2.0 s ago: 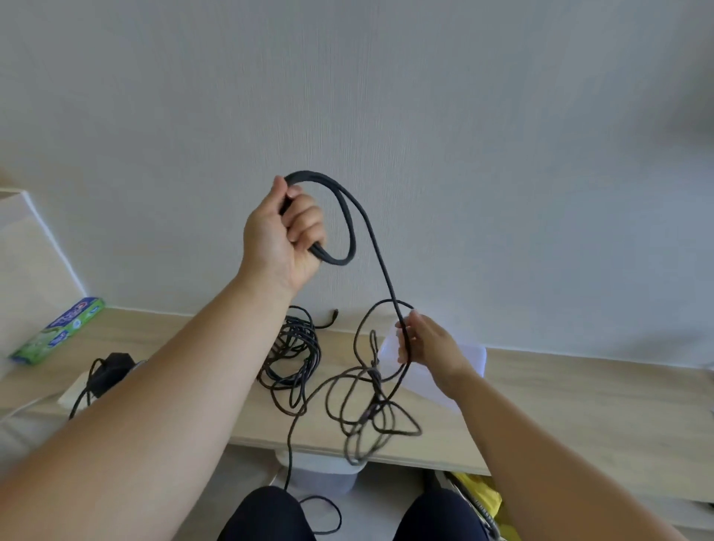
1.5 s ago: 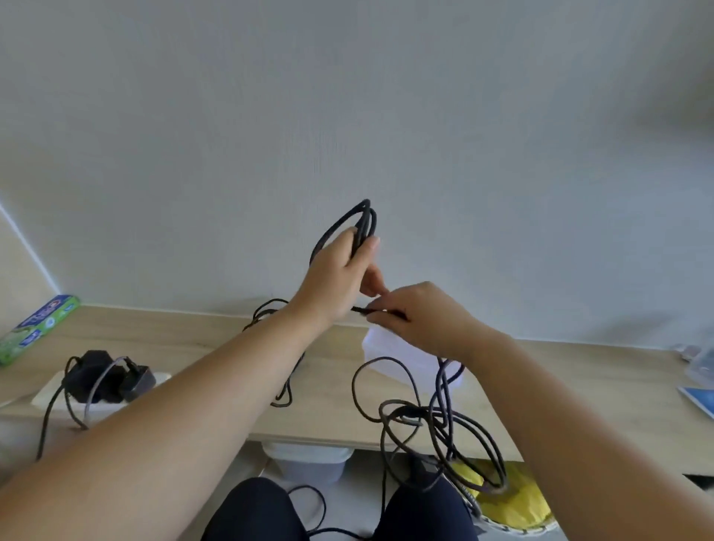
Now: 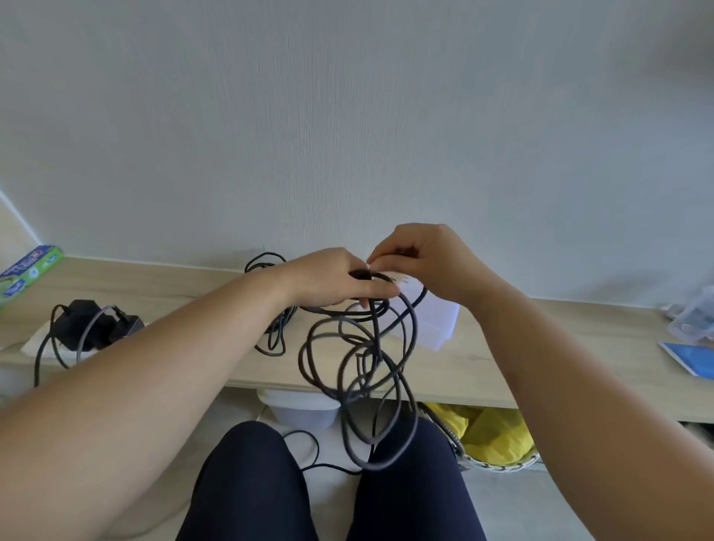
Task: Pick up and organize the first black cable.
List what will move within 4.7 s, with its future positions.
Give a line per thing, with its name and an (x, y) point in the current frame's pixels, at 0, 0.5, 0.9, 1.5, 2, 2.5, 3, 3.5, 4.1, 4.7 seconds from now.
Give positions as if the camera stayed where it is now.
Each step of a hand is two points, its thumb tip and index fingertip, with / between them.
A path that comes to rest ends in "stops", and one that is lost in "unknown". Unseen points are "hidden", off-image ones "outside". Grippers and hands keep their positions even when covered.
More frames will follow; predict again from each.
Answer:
long black cable: (363, 351) (342, 354) (367, 362) (360, 352) (362, 345) (363, 331) (377, 315) (384, 310) (386, 316) (381, 306)
left hand: (402, 285)/(374, 302) (364, 280)/(356, 310) (377, 279)/(382, 321) (361, 274)/(359, 304) (347, 265)/(367, 298) (336, 272)/(349, 291) (331, 278)/(351, 286) (328, 288)/(339, 293) (342, 214)/(330, 206) (356, 194)/(352, 221)
right hand: (371, 264)/(370, 264) (384, 295)/(392, 282) (391, 277)/(391, 271) (359, 291)/(367, 269) (376, 290)/(383, 305) (401, 265)/(399, 282) (430, 246)/(427, 258) (445, 245)/(437, 254) (398, 237)/(395, 248) (409, 208)/(385, 228)

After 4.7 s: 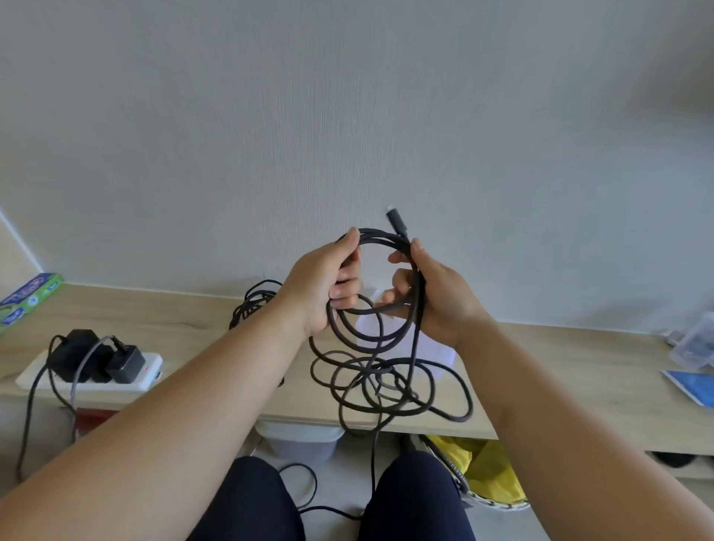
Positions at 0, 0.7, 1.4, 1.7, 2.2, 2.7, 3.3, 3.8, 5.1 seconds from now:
long black cable: (382, 340) (386, 339) (377, 342) (363, 345) (366, 350) (367, 340) (359, 327) (354, 310) (378, 353)
left hand: (356, 230)/(352, 257) (351, 241)/(375, 267) (340, 245)/(349, 270) (339, 240)/(357, 267) (372, 253)/(384, 276) (341, 224)/(360, 255) (348, 223)/(340, 256) (332, 194)/(326, 235) (406, 268)/(377, 201)
right hand: (408, 243)/(384, 262) (420, 238)/(400, 239) (417, 259)/(397, 247) (411, 273)/(390, 271) (392, 240)/(373, 267) (400, 237)/(389, 263) (406, 226)/(382, 256) (427, 271)/(400, 282) (362, 280)/(376, 286)

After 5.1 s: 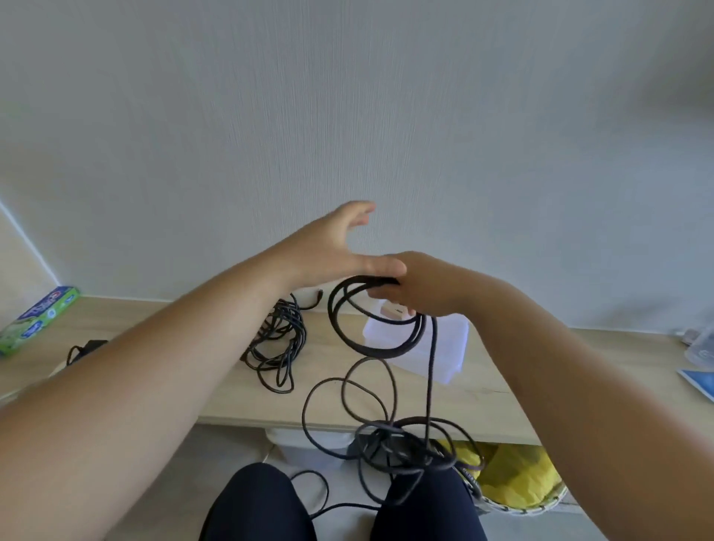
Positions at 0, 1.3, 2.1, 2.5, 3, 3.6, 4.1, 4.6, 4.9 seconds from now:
long black cable: (385, 357) (365, 350) (387, 346) (388, 350) (388, 360) (378, 357) (379, 351) (379, 359) (375, 362)
left hand: (409, 273)/(380, 208) (316, 256)/(315, 277) (328, 277)/(327, 296) (341, 269)/(341, 293) (328, 281)/(329, 302) (354, 324)/(348, 342) (338, 318)/(330, 336) (368, 338)/(363, 351) (364, 327)/(365, 350)
right hand: (367, 286)/(381, 291) (423, 362)/(437, 323) (445, 352)/(446, 348) (412, 343)/(426, 355) (428, 364)/(419, 350) (410, 332)/(415, 318) (429, 314)/(406, 314) (383, 332)/(381, 316) (367, 346)/(363, 329)

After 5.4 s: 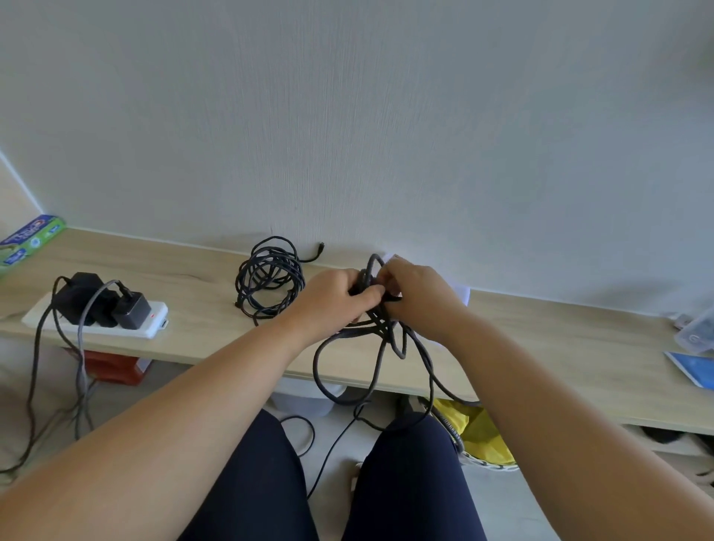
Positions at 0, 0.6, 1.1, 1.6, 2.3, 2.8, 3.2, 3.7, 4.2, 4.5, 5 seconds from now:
long black cable: (383, 321) (378, 319) (375, 311) (376, 303) (387, 306) (383, 309) (371, 325) (384, 327) (388, 309) (400, 322) (375, 252)
left hand: (387, 287)/(383, 300) (376, 290)/(369, 292) (369, 266)/(358, 257) (350, 255)/(348, 253) (350, 250)/(362, 258) (358, 262)/(371, 277) (348, 291)/(351, 287) (334, 305)/(341, 299) (362, 199)/(355, 191) (442, 235)/(423, 251) (373, 112)/(353, 155)
right hand: (382, 295)/(377, 279) (370, 293)/(373, 296) (370, 279)/(378, 288) (371, 278)/(385, 290) (408, 266)/(396, 284) (405, 265)/(402, 283) (370, 295)/(378, 305) (431, 257)/(421, 273) (419, 210)/(428, 238) (390, 225)/(415, 247) (394, 275)/(386, 268)

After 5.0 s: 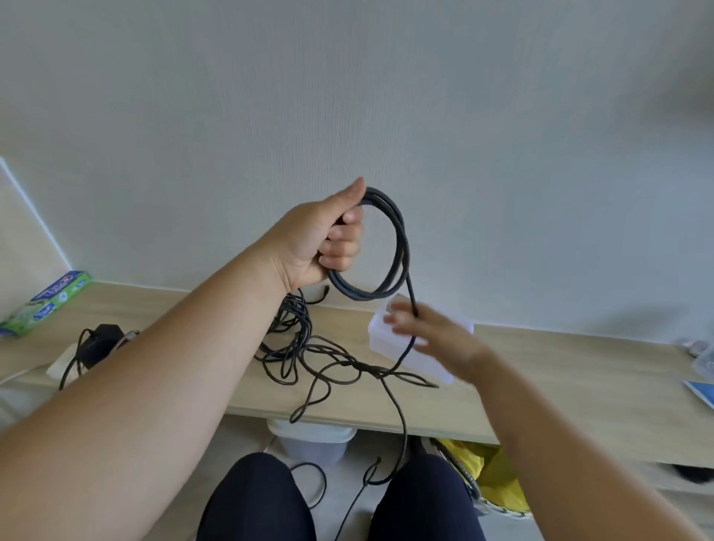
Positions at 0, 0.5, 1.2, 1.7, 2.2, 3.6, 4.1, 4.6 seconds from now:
long black cable: (368, 299) (366, 364) (339, 369) (378, 309) (412, 157) (388, 237) (423, 291) (374, 259)
left hand: (359, 180)/(344, 217) (322, 198)/(332, 230) (356, 243)/(339, 262) (357, 225)/(333, 252) (403, 92)/(378, 135) (364, 160)/(351, 191) (399, 245)/(371, 257) (371, 136)/(356, 172)
right hand: (391, 317)/(385, 309) (365, 336)/(370, 345) (360, 368)/(376, 356) (392, 351)/(385, 321) (470, 149)/(455, 131) (361, 270)/(359, 272) (457, 195)/(457, 189) (447, 230)/(455, 218)

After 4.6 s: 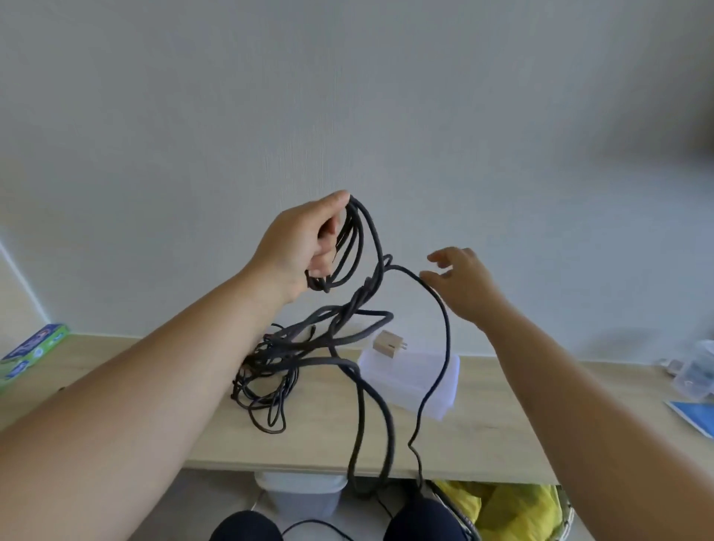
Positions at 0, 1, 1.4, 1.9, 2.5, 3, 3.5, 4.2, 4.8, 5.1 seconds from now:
long black cable: (351, 307) (407, 341) (385, 263) (330, 243) (345, 265) (362, 163) (406, 117) (361, 228) (352, 257) (351, 282)
left hand: (343, 196)/(331, 229) (334, 238)/(316, 265) (356, 224)/(367, 262) (303, 219)/(310, 239) (331, 212)/(343, 252) (260, 147)/(266, 180) outside/(332, 45) (328, 126)/(337, 160) (321, 160)/(328, 198) (315, 176)/(304, 228)
right hand: (422, 272)/(429, 260) (434, 309)/(413, 335) (403, 204)/(390, 210) (386, 217)/(392, 243) (385, 247)/(381, 260) (482, 150)/(458, 164) (535, 120)/(523, 141) (401, 214)/(386, 245) (329, 282)/(326, 275) (453, 240)/(448, 246)

